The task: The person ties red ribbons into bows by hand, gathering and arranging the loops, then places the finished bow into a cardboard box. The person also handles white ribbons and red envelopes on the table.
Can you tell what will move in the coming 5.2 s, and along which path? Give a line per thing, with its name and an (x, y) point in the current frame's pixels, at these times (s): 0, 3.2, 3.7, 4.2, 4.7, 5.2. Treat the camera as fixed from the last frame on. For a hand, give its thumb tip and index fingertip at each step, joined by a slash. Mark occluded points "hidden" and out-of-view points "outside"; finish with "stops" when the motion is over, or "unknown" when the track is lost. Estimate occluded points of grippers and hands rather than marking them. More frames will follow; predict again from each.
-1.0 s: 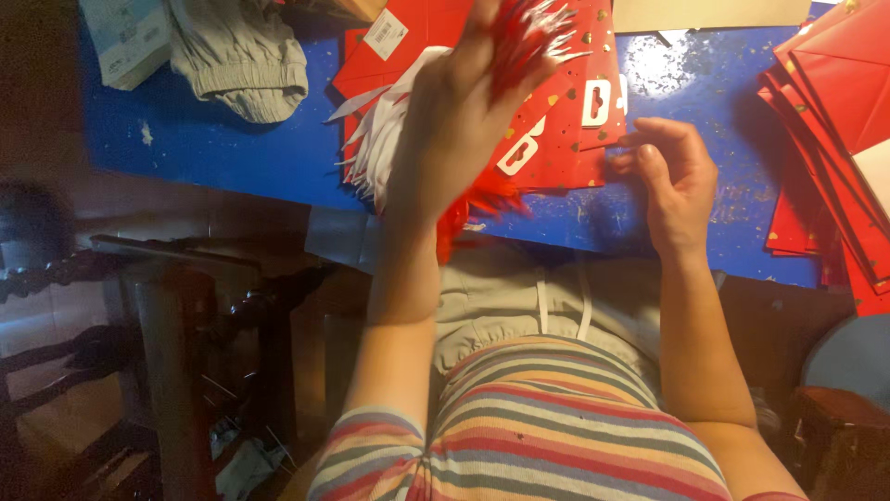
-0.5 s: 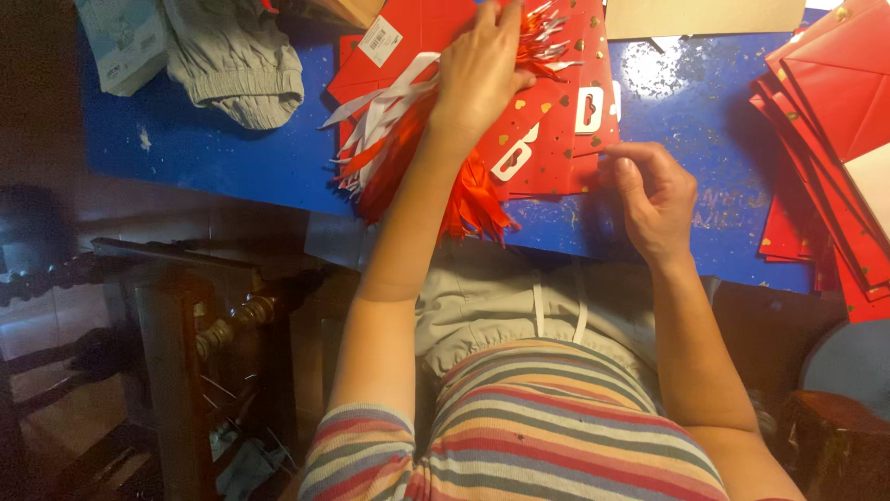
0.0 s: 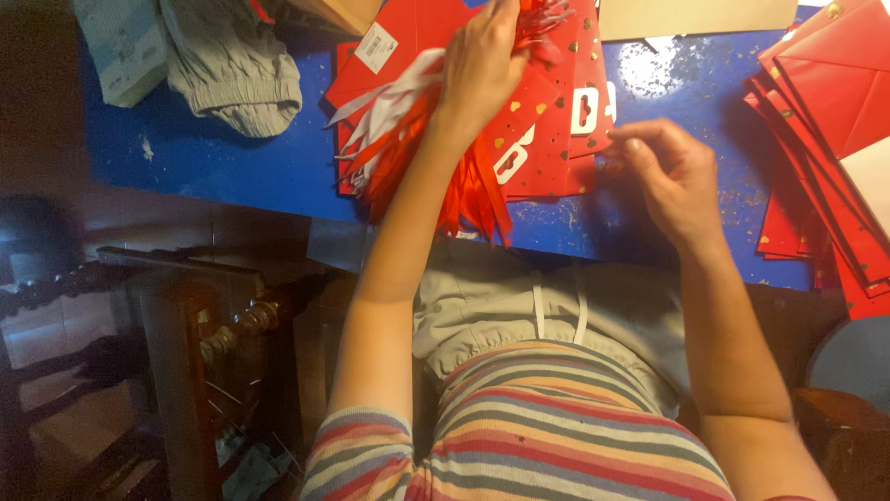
bundle of red and white ribbons: (438, 114) hidden hidden outside (489, 5) (489, 5)
brown cardboard box: (331, 14) (331, 14) (331, 14) (331, 14) (331, 14) (292, 41)
right hand: (629, 139)/(617, 135) outside (639, 34)/outside (605, 56)/(612, 27) (582, 67)/outside (603, 48)/(615, 9)

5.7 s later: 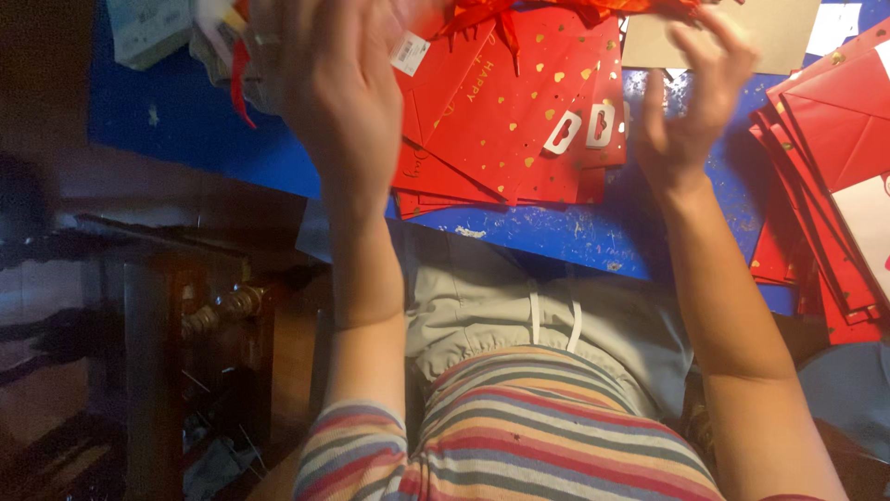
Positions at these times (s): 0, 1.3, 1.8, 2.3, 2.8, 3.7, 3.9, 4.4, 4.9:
brown cardboard box: (271, 49) (638, 133) stops
white satin ribbon: hidden (685, 193) (721, 172) (571, 138) (657, 80) (637, 101) (673, 130) (724, 100) (713, 67)
red satin ribbon: hidden (674, 145) (674, 145) (674, 145) (692, 130) (733, 95) (744, 136) (772, 84) (748, 100)
left hand: (373, 13)/outside (643, 163)/(695, 89) (686, 175)/(705, 156) (546, 31)/(580, 46) (661, 75)/(670, 78) (643, 58)/(659, 98) (662, 81)/(665, 116) (665, 82)/(666, 99) (662, 60)/(699, 77)
right hand: (652, 73)/(677, 33) (697, 177)/(696, 164) (675, 167)/(682, 134) (651, 197)/(632, 152) (649, 175)/(669, 164) (656, 144)/(652, 127) (717, 113)/(703, 99) (780, 108)/(779, 112) (758, 111)/(763, 134)

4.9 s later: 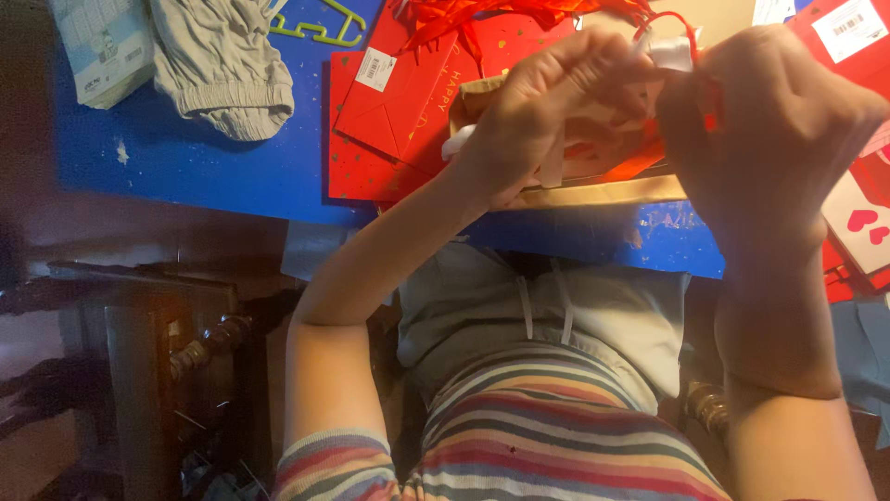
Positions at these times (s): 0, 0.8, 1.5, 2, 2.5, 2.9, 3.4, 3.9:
white satin ribbon: (667, 56) (639, 90) (567, 117) (540, 116) (610, 121) (682, 93) (671, 92) (663, 83)
red satin ribbon: (702, 84) (662, 141) (634, 147) (615, 165) (651, 151) (622, 157) stops
left hand: (618, 54)/(655, 66) (593, 51)/(621, 79) (574, 13)/(601, 50) outside/(527, 70) (651, 34)/(667, 36) (661, 87)/(667, 96) (650, 86)/(659, 95) (660, 104)/(655, 75)
right hand: (714, 93)/(721, 115) (637, 105)/(672, 134) (605, 130)/(628, 141) (589, 166)/(614, 163) (584, 140)/(632, 117) (622, 132)/(643, 149) (649, 113)/(635, 127) (675, 90)/(662, 104)

